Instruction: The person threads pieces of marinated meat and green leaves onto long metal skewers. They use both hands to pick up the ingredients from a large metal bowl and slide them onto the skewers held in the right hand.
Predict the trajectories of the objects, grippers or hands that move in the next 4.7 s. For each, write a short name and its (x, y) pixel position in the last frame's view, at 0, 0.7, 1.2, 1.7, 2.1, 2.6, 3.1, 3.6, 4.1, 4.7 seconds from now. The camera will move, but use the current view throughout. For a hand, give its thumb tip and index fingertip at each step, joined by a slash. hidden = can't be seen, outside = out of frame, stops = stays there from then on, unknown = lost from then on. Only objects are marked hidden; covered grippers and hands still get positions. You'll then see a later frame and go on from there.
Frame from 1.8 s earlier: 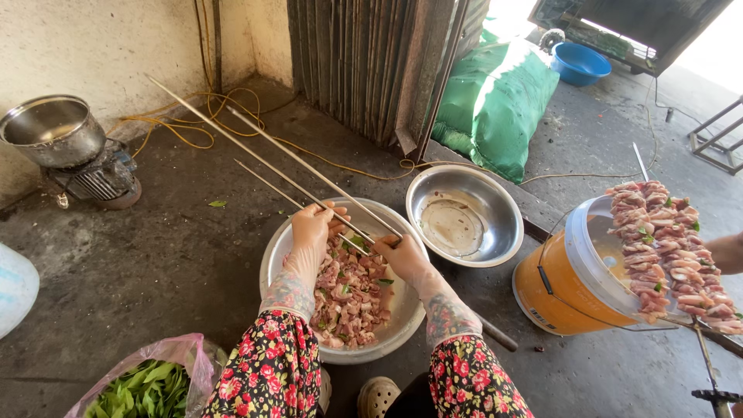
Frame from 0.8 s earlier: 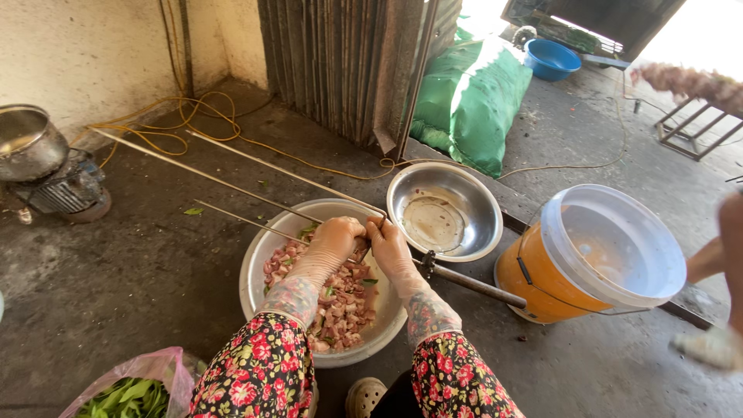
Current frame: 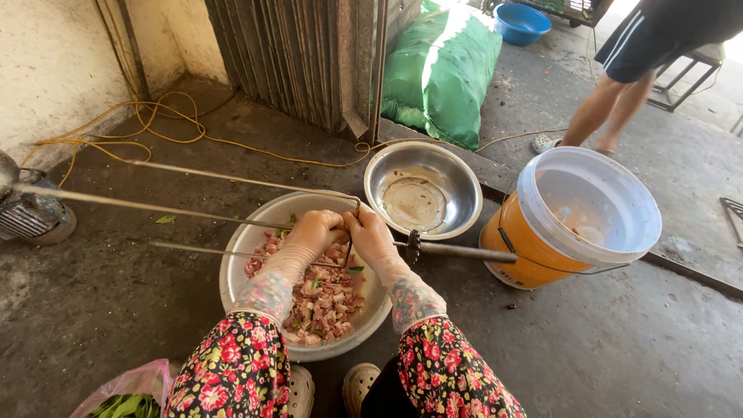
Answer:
three-pronged metal skewer with gear handle: (302, 229) (306, 225) (349, 238) (368, 229) (378, 254) (378, 250) (381, 253) (365, 240) (383, 258) (374, 266)
left hand: (347, 235)/(348, 227) (344, 233)/(348, 233) (260, 225)/(250, 228) (247, 242)/(249, 240) (249, 247)/(238, 252) (278, 230)/(262, 227) (301, 265)/(298, 264) (288, 266)/(295, 265) (313, 277)/(313, 277) (275, 280)/(276, 280)
right hand: (346, 214)/(350, 217) (353, 213)/(351, 223) (375, 240)/(377, 240) (386, 244)/(388, 237) (394, 263)/(397, 262) (396, 261)/(400, 258) (397, 262)/(401, 262) (386, 255)/(390, 254) (398, 270)/(402, 269) (388, 276)/(392, 273)

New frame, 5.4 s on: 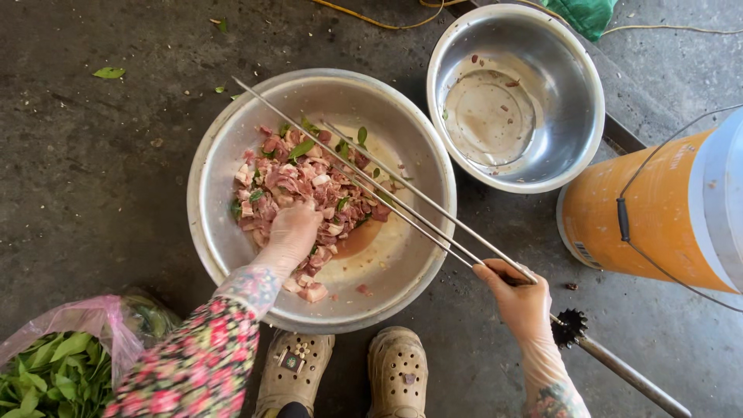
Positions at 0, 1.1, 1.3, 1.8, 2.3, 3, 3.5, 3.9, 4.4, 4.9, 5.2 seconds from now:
three-pronged metal skewer with gear handle: (459, 247) (456, 252) (461, 261) (458, 260) (461, 266) (453, 259) (452, 261) (453, 258) (456, 260) (457, 263) (451, 264)
pale pink meat piece: hidden (254, 151) (222, 127) (226, 127) (234, 137) (309, 159) (310, 170) (306, 174) (303, 180) (311, 180) (302, 181)
dark red meat piece: hidden hidden hidden hidden hidden hidden (231, 132) (223, 112) (224, 124) stops
left hand: (313, 217)/(313, 217) (251, 153)/(259, 150) (224, 127)/(231, 126) (224, 124)/(232, 119) (228, 132)/(231, 127) (271, 178)/(272, 175) (225, 130)/(228, 121) (215, 116)/(216, 105) (219, 131)/(221, 118) (209, 118)/(217, 116) (219, 114)/(227, 119)
right hand: (480, 271)/(485, 264) (493, 283)/(497, 278) (499, 282)/(501, 279) (492, 285)/(497, 282) (485, 285)/(493, 283) (477, 279)/(487, 280) (481, 283)/(489, 280) (481, 285)/(489, 284) stops

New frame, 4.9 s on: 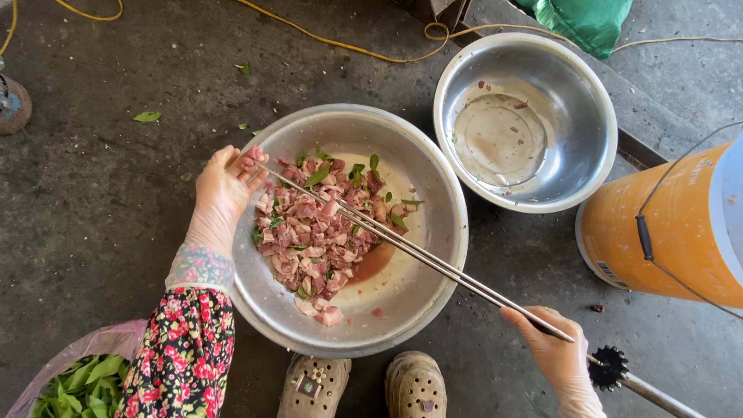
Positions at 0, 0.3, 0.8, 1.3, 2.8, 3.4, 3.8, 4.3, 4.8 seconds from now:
pale pink meat piece: (330, 209) (321, 210) (345, 188) (346, 185) (341, 195) (345, 204) (346, 208) hidden hidden
dark red meat piece: (253, 156) (250, 158) (334, 183) (335, 179) (331, 189) (335, 197) (336, 201) hidden hidden
fatty meat piece: hidden hidden hidden hidden (298, 217) (263, 168) (248, 144) (259, 150) (260, 149)
left hand: (234, 156)/(241, 154) (243, 151)/(250, 156) (302, 215)/(301, 218) (305, 244)/(302, 243) (299, 214)/(300, 209) (264, 178)/(264, 167) (243, 151)/(243, 140) (277, 157)/(285, 152) (248, 163)/(253, 159)
right hand: (507, 317)/(514, 314) (504, 314)/(510, 312) (494, 302)/(506, 304) (496, 303)/(505, 306) (496, 309)/(505, 311) (503, 310)/(511, 310) (506, 312)/(515, 313) (497, 312)/(506, 313) (503, 319)/(509, 322)

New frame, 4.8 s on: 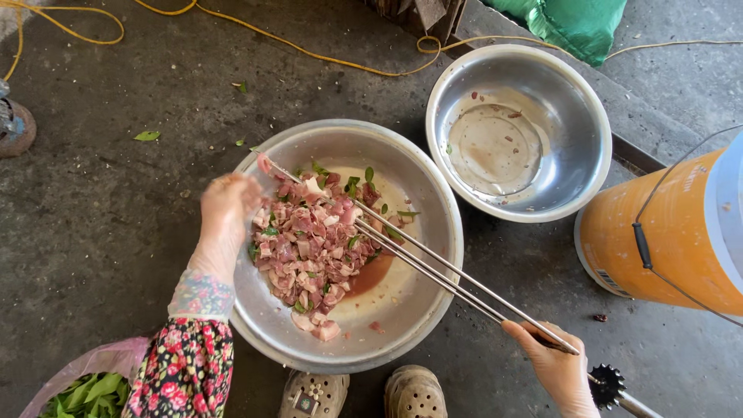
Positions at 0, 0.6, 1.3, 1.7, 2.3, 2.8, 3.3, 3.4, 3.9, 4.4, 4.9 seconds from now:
fatty meat piece: (266, 165) (303, 179) (330, 201) hidden hidden hidden hidden hidden hidden hidden hidden
fatty meat piece: hidden hidden hidden (289, 219) (243, 163) (257, 153) (341, 190) (340, 189) (338, 196) hidden hidden
small pink meat piece: hidden hidden hidden hidden hidden hidden hidden hidden (288, 207) (264, 161) (318, 196)
left hand: (254, 179)/(260, 175) (291, 168)/(302, 172) (318, 252)/(311, 243) (277, 205)/(281, 205) (242, 169)/(244, 165) (257, 152)/(260, 149) (310, 212)/(317, 201) (302, 223)/(307, 216) (287, 202)/(290, 198) (260, 158)/(263, 152) (300, 183)/(303, 171)

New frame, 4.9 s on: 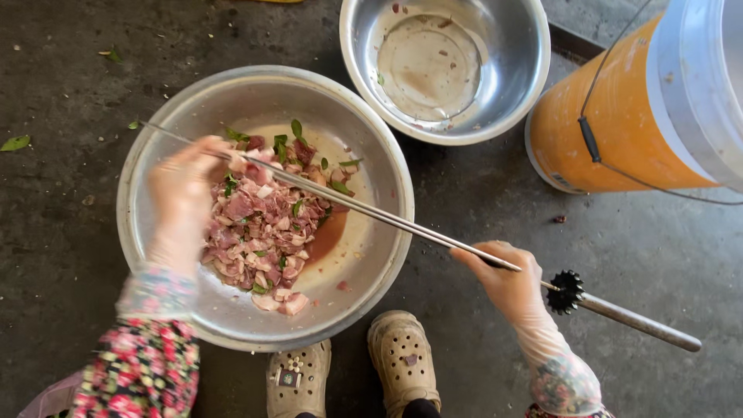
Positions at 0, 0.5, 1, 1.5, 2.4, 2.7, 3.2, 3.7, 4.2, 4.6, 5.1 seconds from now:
small pink meat piece: (236, 160) (248, 142) hidden hidden hidden hidden hidden hidden hidden hidden hidden
pink meat piece: hidden hidden (204, 169) (147, 133) (204, 143) (249, 160) (256, 149) hidden hidden hidden hidden
pink meat piece: hidden hidden hidden hidden hidden hidden (268, 192) (172, 144) (178, 133) (265, 133) (262, 140)
left hand: (208, 149)/(209, 135) (298, 215)/(299, 212) (190, 167)/(194, 161) (133, 127)/(137, 123) (163, 138)/(187, 134) (224, 143)/(245, 146) (269, 198)/(263, 193) (170, 147)/(178, 137) (167, 120)/(183, 114) (244, 179)/(253, 166) (241, 182)/(241, 180)

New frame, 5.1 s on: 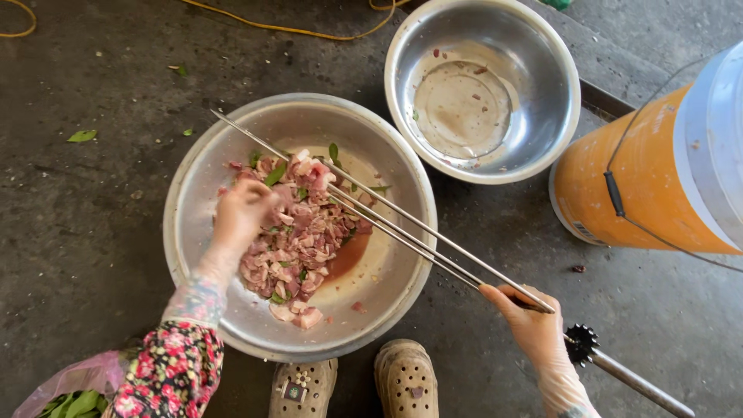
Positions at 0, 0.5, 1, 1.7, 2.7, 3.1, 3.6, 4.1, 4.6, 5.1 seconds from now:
red and white meat strip: (267, 197) (215, 152) (219, 151) (231, 148) (224, 149) (287, 179) (297, 169) (287, 174) stops
left hand: (277, 199)/(276, 198) (206, 147)/(204, 140) (203, 133)/(209, 131) (230, 173)/(235, 168) (200, 135)/(207, 131) (274, 191)/(277, 172) (252, 231)/(249, 226) (256, 229)/(262, 227) (272, 243)/(273, 237) (255, 225)/(258, 213)

